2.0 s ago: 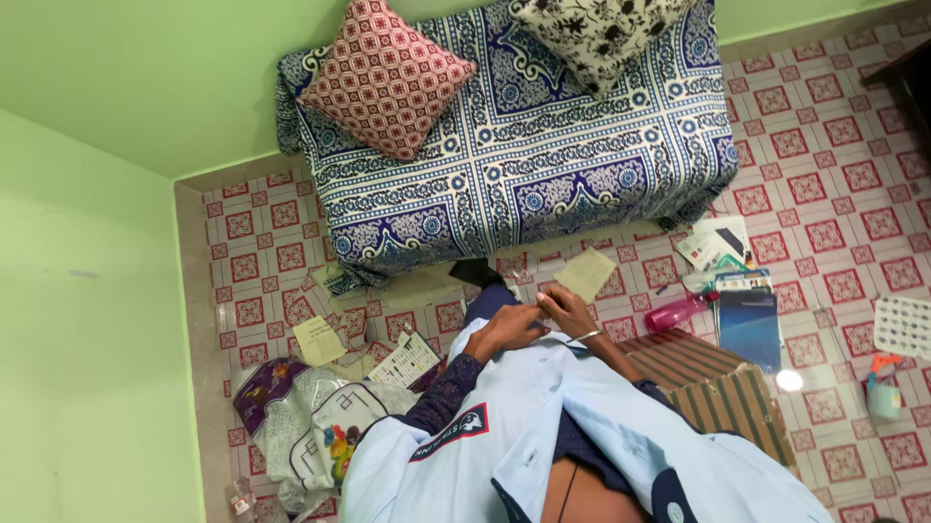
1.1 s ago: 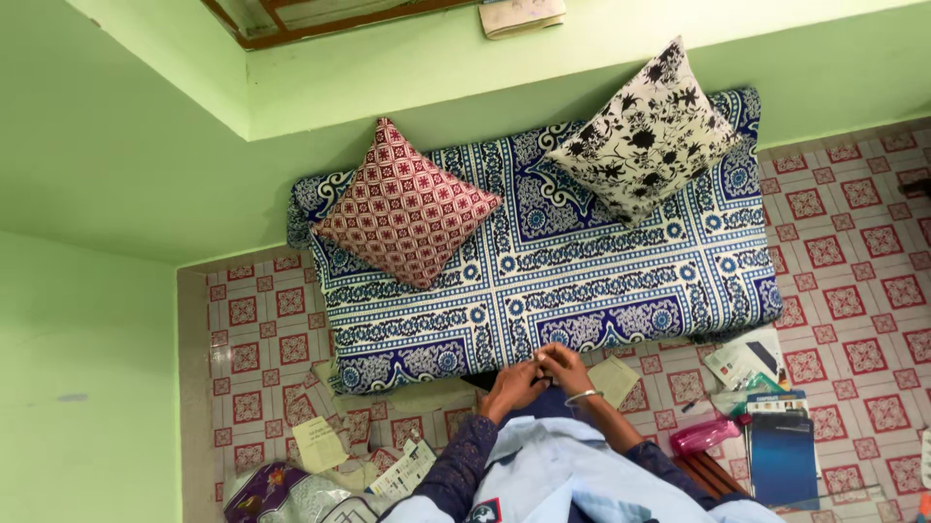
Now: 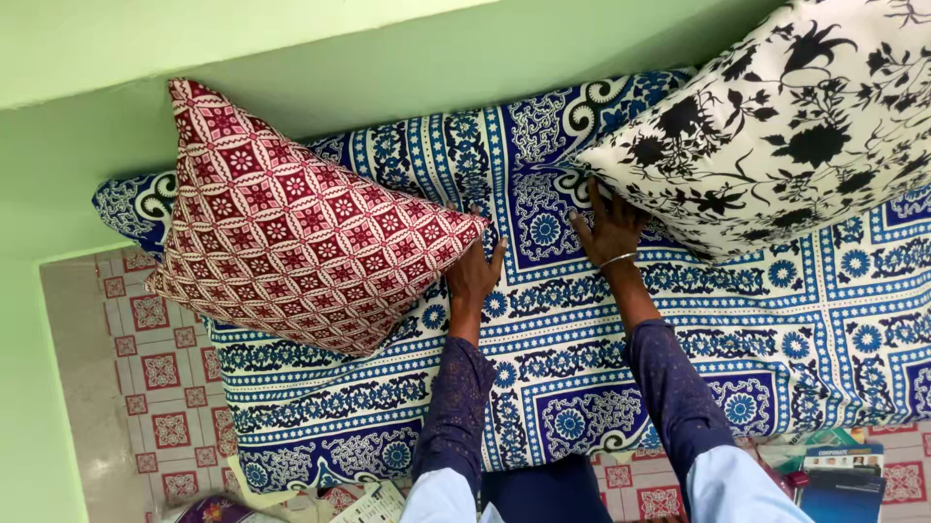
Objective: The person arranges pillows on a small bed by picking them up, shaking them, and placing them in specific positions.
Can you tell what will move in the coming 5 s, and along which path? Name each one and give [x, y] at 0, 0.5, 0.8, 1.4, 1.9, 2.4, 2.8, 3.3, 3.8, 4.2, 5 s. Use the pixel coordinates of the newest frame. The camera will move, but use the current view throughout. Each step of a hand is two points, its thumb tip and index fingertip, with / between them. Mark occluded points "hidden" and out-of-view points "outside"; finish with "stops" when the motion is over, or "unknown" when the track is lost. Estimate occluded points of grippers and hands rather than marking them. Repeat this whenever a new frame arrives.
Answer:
left hand: [503, 240]/[470, 209] [499, 321]/[473, 289] [500, 357]/[476, 311] outside outside outside outside outside outside outside outside
right hand: [571, 216]/[592, 180] [631, 332]/[663, 300] [657, 376]/[689, 337] outside outside outside outside outside outside outside outside

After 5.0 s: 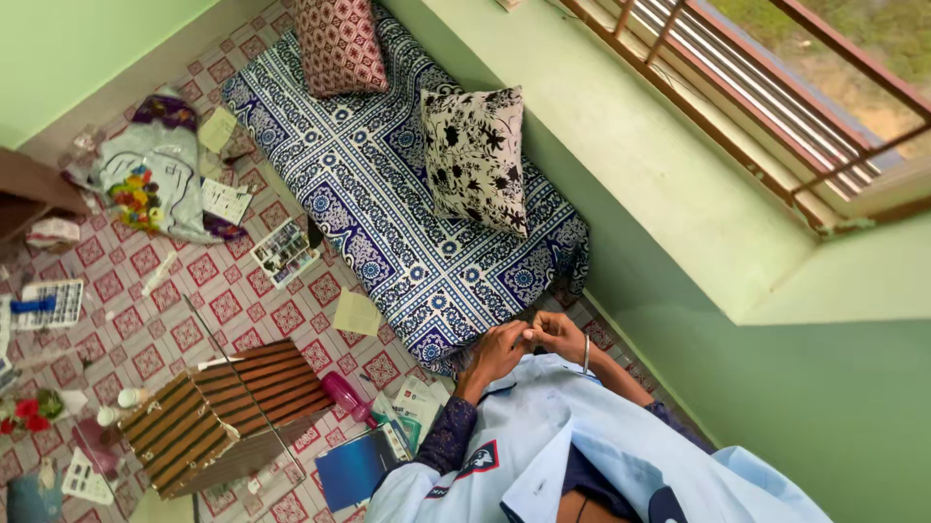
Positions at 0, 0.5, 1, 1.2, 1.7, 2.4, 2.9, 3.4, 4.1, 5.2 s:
white pillow with black floral print: [474, 157] [474, 157] [474, 157] [474, 157] [474, 157] [474, 157] [474, 157] [519, 56] [481, 44] [499, 129]
left hand: [532, 335]/[528, 331] [518, 290]/[510, 287] [475, 248]/[455, 241] [475, 244]/[454, 235] [456, 285]/[422, 293] [529, 307]/[521, 302] [533, 256]/[525, 248] [560, 210]/[549, 200] [519, 173]/[478, 161] [534, 195]/[516, 199]
right hand: [527, 332]/[543, 335] [525, 278]/[526, 267] [490, 231]/[485, 210] [490, 226]/[487, 206] [499, 235]/[500, 210] [543, 293]/[540, 289] [511, 208]/[526, 181] [516, 154]/[531, 131] [496, 147]/[502, 127] [513, 177]/[523, 164]

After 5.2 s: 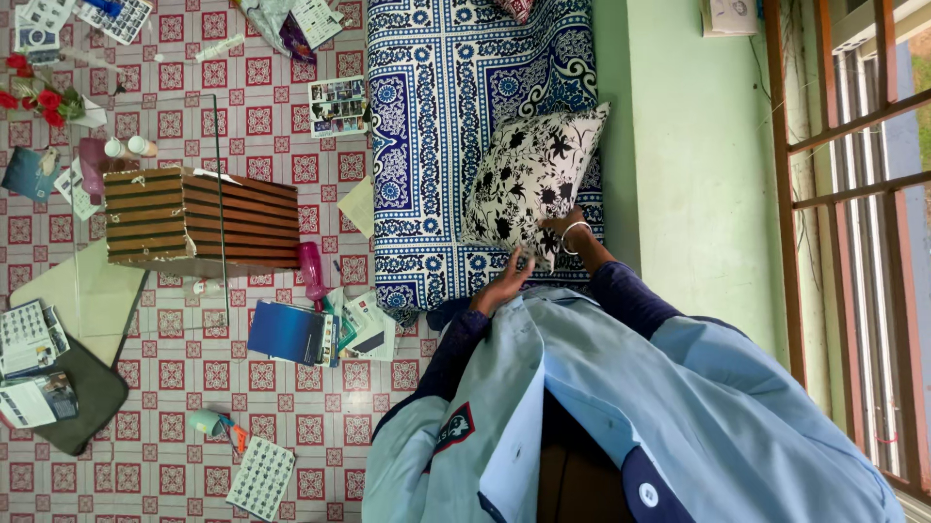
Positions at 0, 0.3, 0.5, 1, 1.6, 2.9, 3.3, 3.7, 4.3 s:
white pillow with black floral print: [532, 180] [550, 153] [564, 145] [552, 152] [560, 149] stops
left hand: [534, 262]/[521, 242] [518, 220]/[522, 229] [527, 228]/[521, 224] [539, 244]/[532, 241] [488, 266]/[493, 259] [306, 271]/[320, 269] [271, 183]/[281, 196] [242, 92]/[259, 105] outside
right hand: [533, 219]/[558, 208] [545, 212]/[561, 194] [550, 217]/[564, 207] [541, 226]/[557, 234] [528, 248]/[531, 261] [301, 259]/[303, 263] [263, 172]/[265, 172] [214, 72]/[221, 68] outside

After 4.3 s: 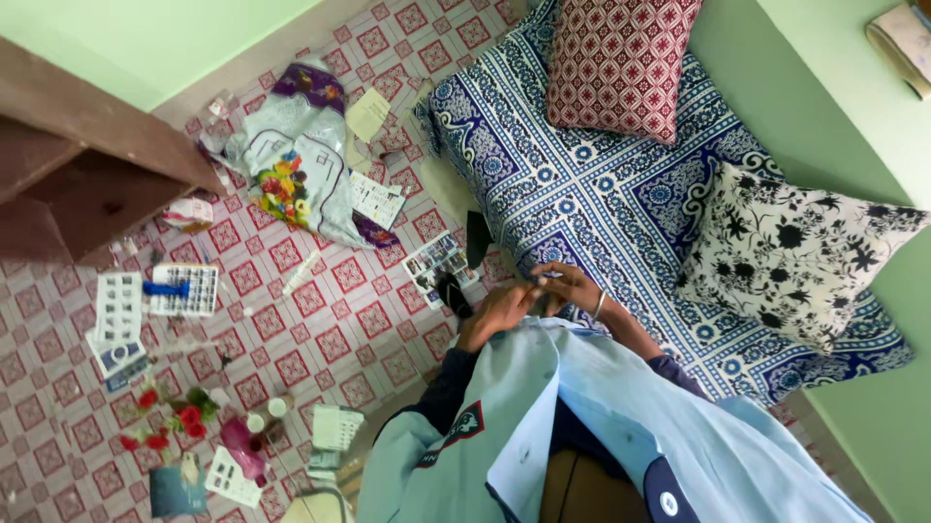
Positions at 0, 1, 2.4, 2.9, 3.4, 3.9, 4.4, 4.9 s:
red and white patterned pillow: [618, 61] [618, 61] [579, 121] [622, 68] [634, 59] stops
left hand: [538, 292]/[534, 292] [500, 67]/[499, 72] outside [577, 42]/[584, 34] [526, 59]/[536, 59] [468, 50]/[488, 57] [473, 131]/[519, 134] [459, 329]/[486, 339]
right hand: [544, 282]/[534, 274] [618, 25]/[649, 28] [628, 108]/[634, 103] [656, 16]/[684, 9] [565, 43]/[586, 31] [503, 51]/[516, 50] [519, 139]/[515, 140] [516, 350]/[504, 345]

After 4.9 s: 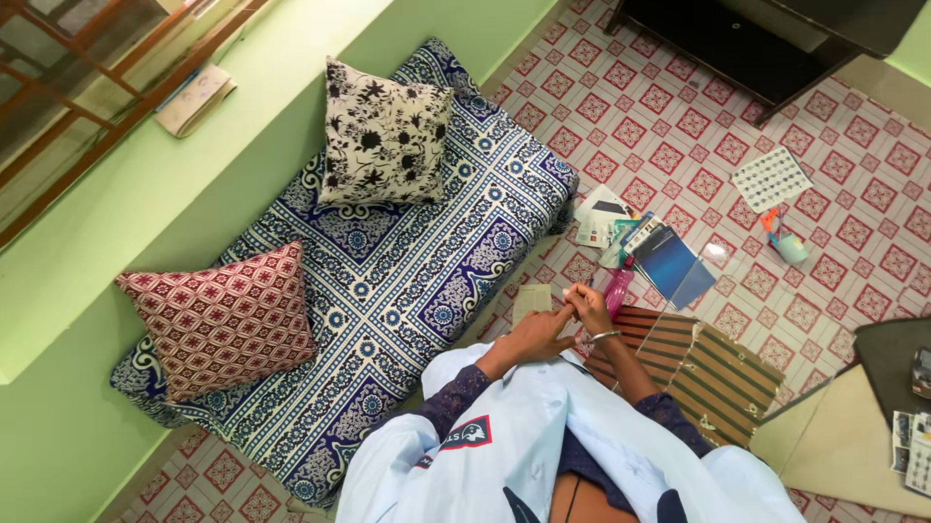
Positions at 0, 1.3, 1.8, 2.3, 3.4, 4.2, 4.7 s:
left hand: [575, 343]/[570, 317] [629, 149]/[640, 129] [631, 49]/[633, 35] outside outside outside outside
right hand: [565, 289]/[566, 301] [633, 127]/[629, 137] [624, 42]/[620, 53] outside outside outside outside

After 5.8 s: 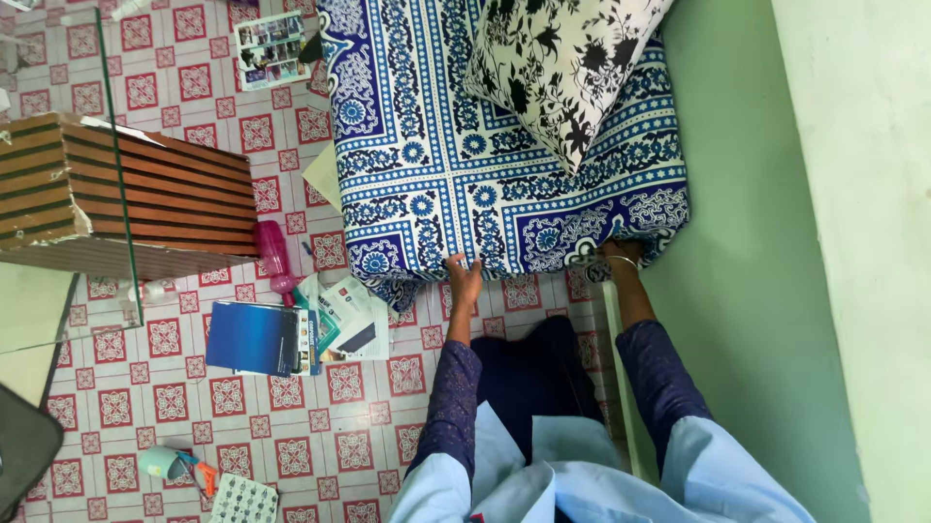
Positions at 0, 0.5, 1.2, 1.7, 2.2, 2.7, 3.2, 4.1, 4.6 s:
left hand: [481, 254]/[458, 246] [460, 303]/[452, 283] [425, 364]/[406, 351] [556, 506]/[540, 481] [641, 340]/[636, 290] [675, 392]/[686, 354] [568, 390]/[584, 357] [430, 514]/[438, 504] outside
right hand: [604, 242]/[614, 234] [611, 301]/[620, 304] [565, 283]/[566, 249] [633, 496]/[634, 463] [635, 326]/[640, 290] [643, 369]/[640, 352] [631, 381]/[631, 361] [406, 503]/outside outside

